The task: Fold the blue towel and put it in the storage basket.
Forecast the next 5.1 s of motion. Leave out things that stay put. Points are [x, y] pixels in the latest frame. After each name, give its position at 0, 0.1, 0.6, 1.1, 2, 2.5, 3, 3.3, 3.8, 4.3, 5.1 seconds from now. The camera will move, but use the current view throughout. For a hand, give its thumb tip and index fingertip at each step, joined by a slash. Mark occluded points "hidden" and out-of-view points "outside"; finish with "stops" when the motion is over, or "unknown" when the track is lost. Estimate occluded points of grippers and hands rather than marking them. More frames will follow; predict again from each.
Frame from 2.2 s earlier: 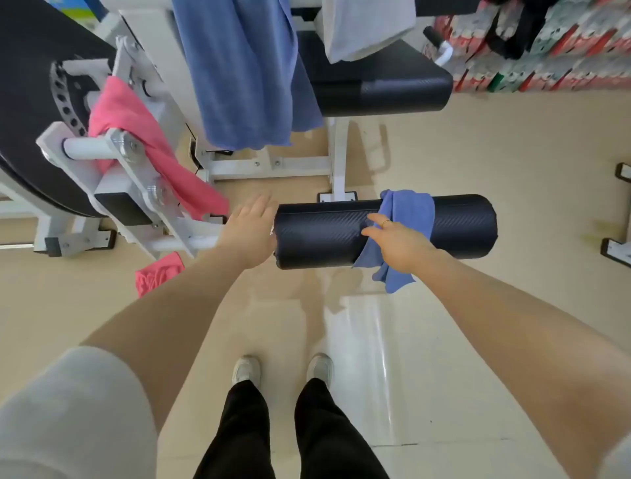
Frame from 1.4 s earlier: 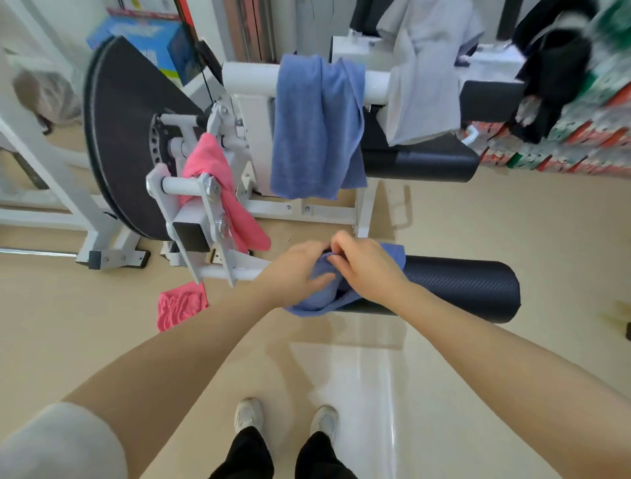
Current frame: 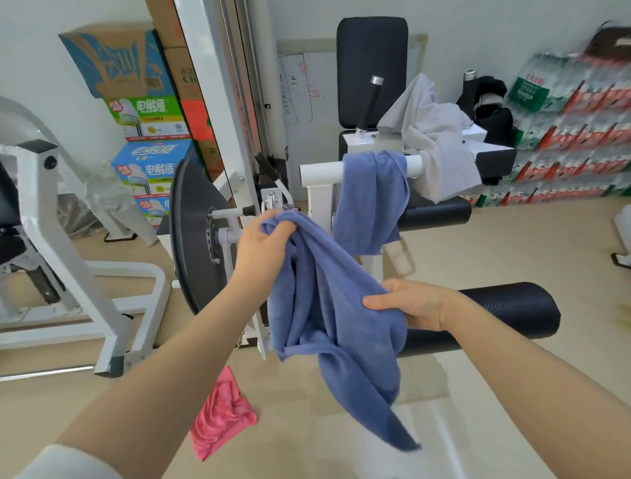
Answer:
blue towel: [335, 311] [343, 326] [390, 317] [404, 291] [468, 288] [484, 292] [491, 283] [466, 266] [441, 273] [441, 270] [465, 273]
left hand: [287, 217]/[293, 230] [293, 224]/[294, 231] [381, 255]/[371, 267] [366, 252]/[365, 252] [459, 214]/[484, 219] [465, 230]/[484, 233] [415, 194]/[427, 210] [413, 199]/[421, 213] [412, 203]/[421, 213] [441, 208]/[461, 221] [441, 185]/[456, 199]
right hand: [355, 302]/[348, 308] [364, 284]/[352, 291] [394, 272]/[395, 285] [449, 242]/[445, 244] [456, 229]/[478, 242] [469, 232]/[492, 252] [529, 289]/[547, 302] [520, 270]/[542, 272] [520, 298]/[526, 285] [465, 251]/[447, 222] [483, 280]/[466, 279]

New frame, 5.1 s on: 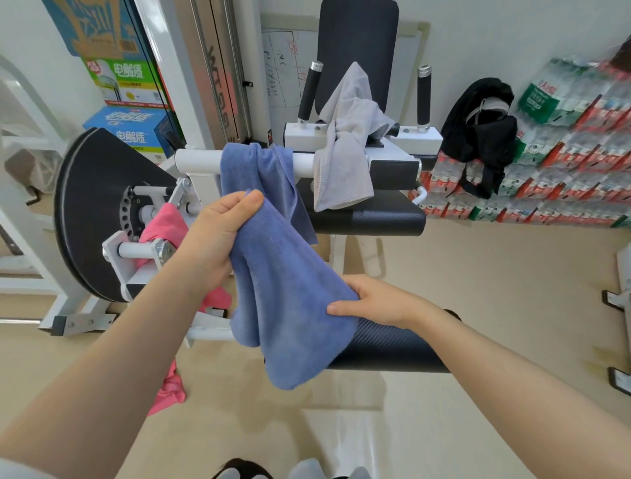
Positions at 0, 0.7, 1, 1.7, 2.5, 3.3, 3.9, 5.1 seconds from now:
blue towel: [286, 296] [332, 223] [339, 296] [342, 335] [337, 326] [336, 332] [332, 332] [325, 334]
left hand: [263, 192]/[270, 210] [240, 166]/[247, 183] [259, 265]/[261, 275] [279, 313]/[279, 326] [282, 298]/[285, 315] [277, 312]/[274, 314] [317, 342]/[309, 315] [334, 348]/[339, 306]
right hand: [322, 306]/[314, 301] [431, 188]/[426, 188] [413, 288]/[416, 298] [405, 336]/[404, 345] [399, 319]/[401, 330] [405, 310]/[405, 318] [334, 341]/[343, 318] [351, 329]/[350, 316]

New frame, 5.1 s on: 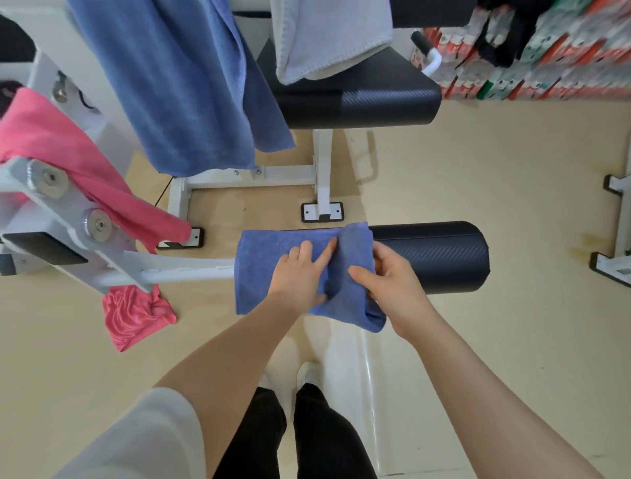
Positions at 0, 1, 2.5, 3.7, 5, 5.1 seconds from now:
blue towel: [315, 273] [288, 268] [293, 267] outside outside outside
left hand: [327, 284]/[332, 232] [280, 293]/[282, 258] [291, 217]/[284, 227] outside outside outside
right hand: [351, 269]/[348, 251] [318, 269]/[332, 267] [285, 257]/[312, 242] outside outside outside

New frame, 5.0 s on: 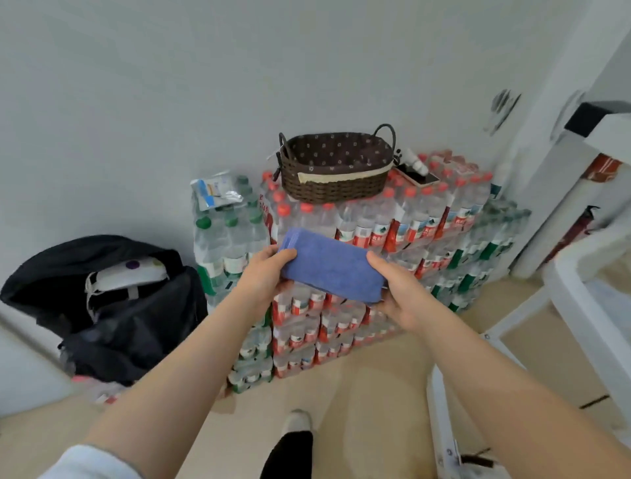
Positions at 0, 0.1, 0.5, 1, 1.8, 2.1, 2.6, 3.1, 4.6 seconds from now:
blue towel: [331, 265] [338, 220] [356, 133] [359, 157] [360, 159] [360, 159] hidden hidden hidden
left hand: [295, 249]/[298, 249] [302, 208]/[305, 207] [331, 117]/[337, 118] [350, 154]/[354, 154] [322, 139]/[318, 140] [257, 220]/[251, 217] outside unknown
right hand: [366, 254]/[357, 256] [363, 217]/[360, 216] [366, 141]/[376, 138] [362, 162]/[364, 152] [329, 142]/[322, 148] [262, 195]/[253, 201] outside unknown

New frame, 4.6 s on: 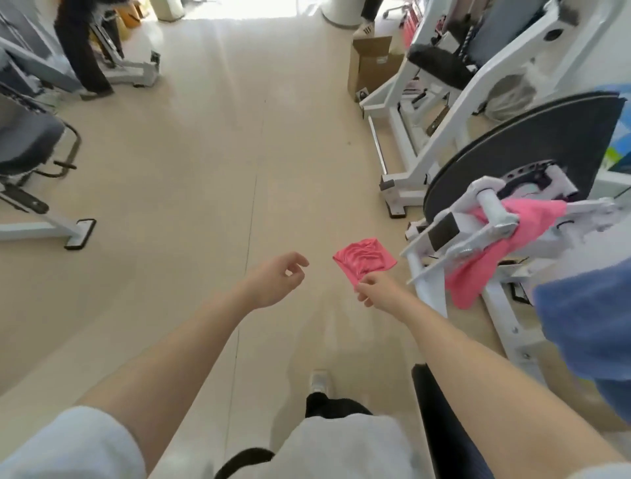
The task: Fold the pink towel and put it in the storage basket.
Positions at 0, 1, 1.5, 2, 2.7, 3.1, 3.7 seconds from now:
pink towel: [364, 260] [364, 260] [364, 259] [367, 203] [375, 135] [386, 141] [378, 213]
left hand: [301, 271]/[309, 264] [326, 209]/[330, 212] [335, 248]/[339, 250] [360, 183]/[371, 186] [389, 100]/[391, 98] [383, 97]/[384, 100] [414, 184]/[438, 188]
right hand: [360, 287]/[357, 294] [352, 242]/[353, 245] [359, 276]/[358, 279] [380, 189]/[371, 185] [378, 104]/[389, 106] [425, 132]/[419, 127] [423, 177]/[417, 176]

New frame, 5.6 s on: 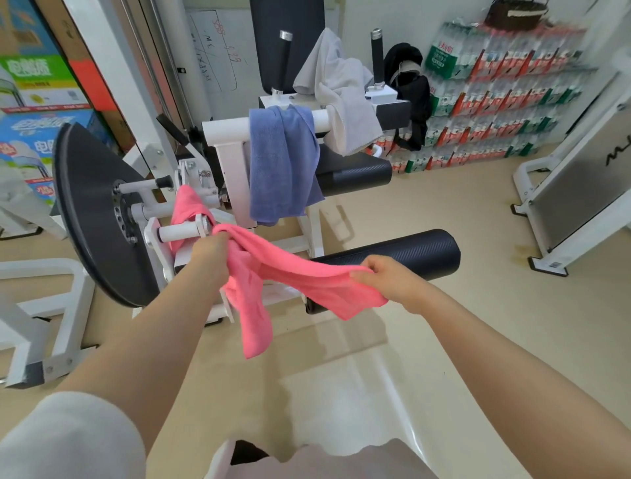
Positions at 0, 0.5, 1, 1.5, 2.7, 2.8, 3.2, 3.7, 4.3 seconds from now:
pink towel: [286, 274] [326, 315] [305, 287] [305, 313] [320, 222] [333, 225] [366, 217] [399, 189] [400, 257]
left hand: [229, 236]/[234, 238] [311, 231]/[312, 223] [312, 247]/[323, 248] [297, 242]/[316, 237] [259, 174]/[269, 169] [271, 168]/[281, 162] [308, 163]/[320, 159] [335, 186]/[344, 184] [351, 275]/[361, 274]
right hand: [349, 270]/[363, 278] [320, 248]/[314, 234] [305, 250]/[324, 267] [305, 232]/[319, 262] [378, 224]/[399, 238] [396, 216]/[404, 229] [433, 191]/[441, 197] [454, 186]/[452, 181] [455, 259]/[455, 254]

